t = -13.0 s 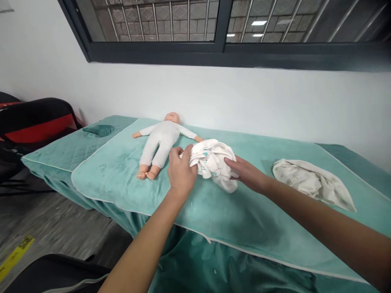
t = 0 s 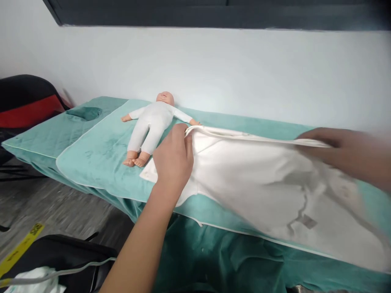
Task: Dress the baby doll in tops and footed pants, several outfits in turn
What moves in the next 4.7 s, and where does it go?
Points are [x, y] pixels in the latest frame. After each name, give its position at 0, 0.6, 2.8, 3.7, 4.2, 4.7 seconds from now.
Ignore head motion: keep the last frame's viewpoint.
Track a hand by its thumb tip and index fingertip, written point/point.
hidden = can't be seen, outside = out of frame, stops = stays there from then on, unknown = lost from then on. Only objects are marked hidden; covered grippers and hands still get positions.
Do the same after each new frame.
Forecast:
white garment with teal dots: [34, 282] [34, 282] [34, 282] [34, 282] [34, 282] outside
cream long-sleeved baby top: [263, 183] [221, 173] [223, 154] stops
left hand: [188, 133]/[186, 132] [207, 152]/[206, 142] [207, 168]/[206, 172] [170, 141]/[171, 135] [156, 230]/[159, 219] outside/[70, 274]
right hand: [281, 150]/[286, 145] [232, 153]/[229, 148] [285, 143]/[284, 141] [206, 160]/[204, 150] unknown

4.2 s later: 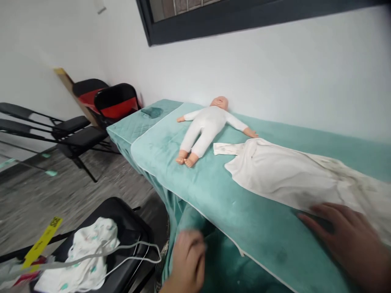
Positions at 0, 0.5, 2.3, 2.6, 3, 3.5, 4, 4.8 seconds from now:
white garment with teal dots: [86, 254] [76, 259] hidden hidden hidden hidden hidden hidden
cream long-sleeved baby top: [293, 175] [293, 175] [293, 175] [286, 173] [290, 173] [297, 173] [277, 170] [281, 174]
left hand: [198, 232]/[203, 223] [113, 249]/[126, 230] unknown

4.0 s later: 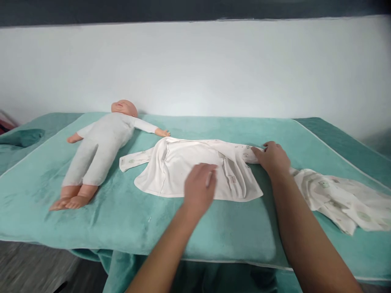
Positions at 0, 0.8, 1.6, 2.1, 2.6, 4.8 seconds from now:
cream long-sleeved baby top: [194, 165] [191, 171] [191, 174] [188, 174] [186, 171] [155, 176]
left hand: [211, 173]/[216, 169] [143, 150]/[144, 151] [149, 156]/[154, 154] [149, 157]/[155, 155] [149, 157]/[154, 155] [83, 150]/[91, 145]
right hand: [252, 148]/[261, 147] [196, 150]/[191, 146] [171, 154]/[172, 146] [178, 157]/[178, 148] [195, 152]/[195, 143] [116, 119]/[131, 121]

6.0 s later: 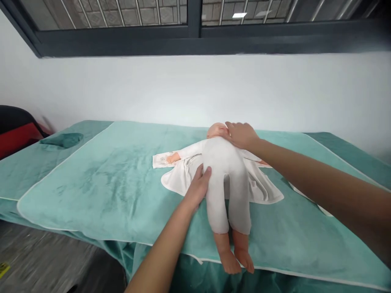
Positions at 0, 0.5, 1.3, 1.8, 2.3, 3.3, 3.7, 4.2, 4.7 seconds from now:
baby doll: [224, 163] [225, 168] [228, 170] [224, 170] [223, 161] [218, 167] [222, 167] [211, 169] [199, 169]
cream long-sleeved baby top: [185, 175] [196, 177] [193, 175] [196, 175] [196, 175] [243, 180] [245, 182] [238, 178] [227, 177]
left hand: [209, 167]/[210, 163] [193, 166]/[194, 162] [172, 156]/[173, 158] [185, 157]/[183, 154] [186, 154]/[186, 155] [211, 147]/[210, 143] [238, 139]/[239, 133] [247, 147]/[238, 141] [230, 153]/[224, 148]
right hand: [220, 133]/[223, 130] [186, 152]/[187, 148] [190, 154]/[192, 149] [206, 138]/[205, 140] [234, 145]/[237, 150] [225, 152]/[225, 155] [227, 150]/[225, 148] [230, 156]/[222, 155] [245, 152]/[246, 157]

